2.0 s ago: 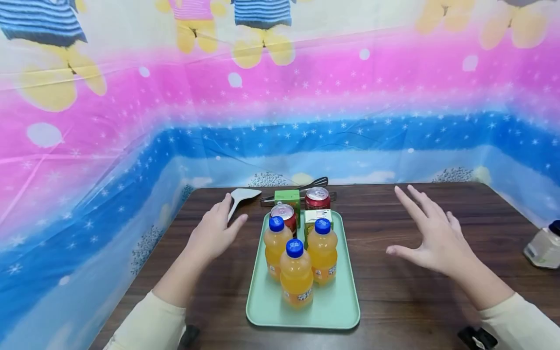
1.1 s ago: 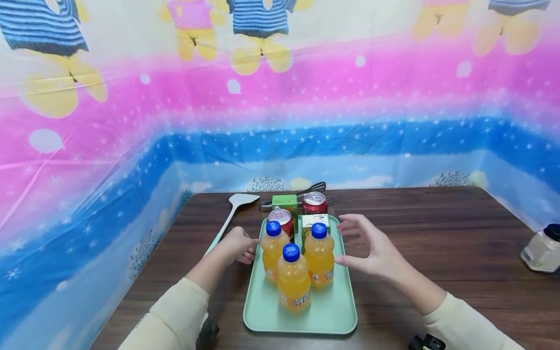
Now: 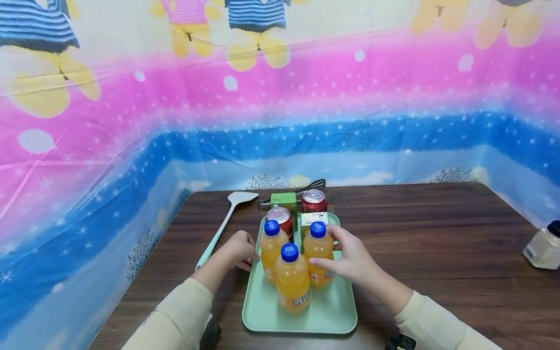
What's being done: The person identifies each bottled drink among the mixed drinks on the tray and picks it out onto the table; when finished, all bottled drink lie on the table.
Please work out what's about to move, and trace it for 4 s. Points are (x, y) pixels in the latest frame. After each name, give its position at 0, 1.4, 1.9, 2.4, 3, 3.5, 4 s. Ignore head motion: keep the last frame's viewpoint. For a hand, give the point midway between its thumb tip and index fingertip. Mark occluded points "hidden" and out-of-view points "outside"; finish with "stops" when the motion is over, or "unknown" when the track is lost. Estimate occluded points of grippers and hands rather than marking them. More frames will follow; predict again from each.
orange soda bottle with blue cap: (318, 255) (340, 236) (355, 217) (363, 208) (364, 208) stops
right hand: (307, 242) (330, 223) (346, 203) (354, 195) (356, 195) stops

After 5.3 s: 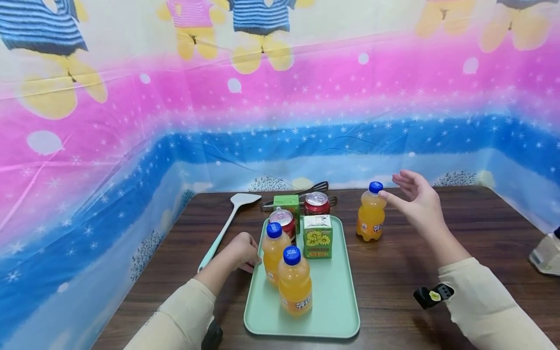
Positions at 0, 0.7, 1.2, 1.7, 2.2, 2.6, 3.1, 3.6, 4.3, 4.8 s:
orange soda bottle with blue cap: (295, 282) (295, 282) (295, 282) (295, 282) (295, 282) (295, 282) (295, 282) (294, 282) (295, 282) (307, 266)
right hand: (379, 181) (352, 198) (327, 221) (308, 242) (299, 255) (295, 261) (289, 267) (287, 266) (287, 265) (300, 250)

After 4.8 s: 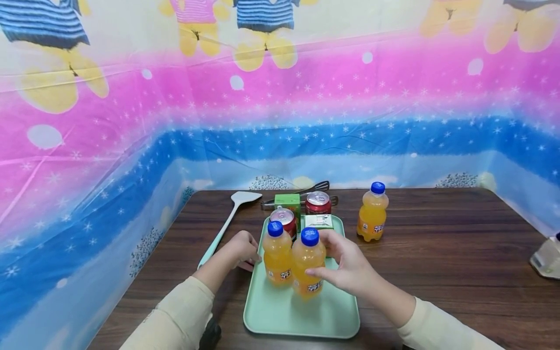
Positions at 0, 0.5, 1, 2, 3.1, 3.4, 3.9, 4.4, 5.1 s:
orange soda bottle with blue cap: (308, 265) (333, 246) (357, 237) (378, 233) stops
right hand: (302, 250) (327, 234) (350, 223) (371, 220) (371, 221) (373, 219) (383, 208) (378, 210) (337, 240)

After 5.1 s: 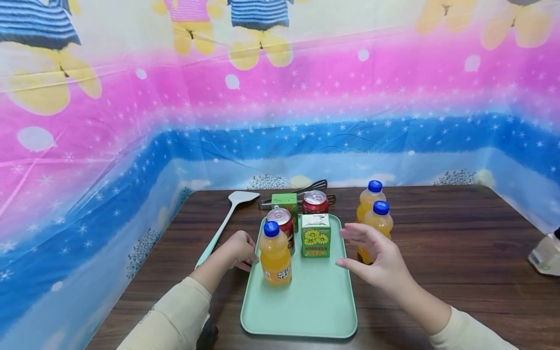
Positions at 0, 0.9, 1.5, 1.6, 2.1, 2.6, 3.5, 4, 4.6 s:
orange soda bottle with blue cap: (276, 255) (276, 255) (276, 255) (276, 255) (275, 254) (275, 255) (277, 252) (289, 249) (320, 260)
right hand: (334, 240) (301, 243) (281, 242) (279, 242) (270, 241) (268, 241) (270, 236) (282, 235) (312, 244)

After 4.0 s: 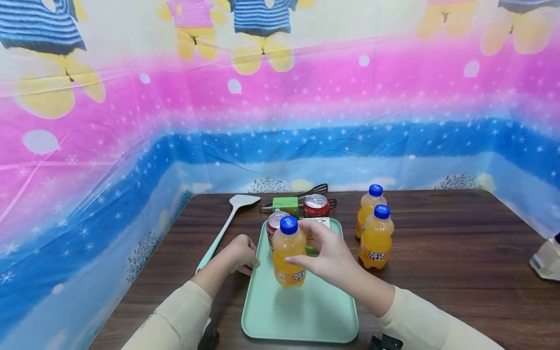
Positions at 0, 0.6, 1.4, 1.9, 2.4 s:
orange soda bottle with blue cap: (290, 253) (321, 264) (365, 265) (381, 269) (388, 279)
right hand: (283, 238) (314, 248) (359, 249) (373, 252) (378, 261)

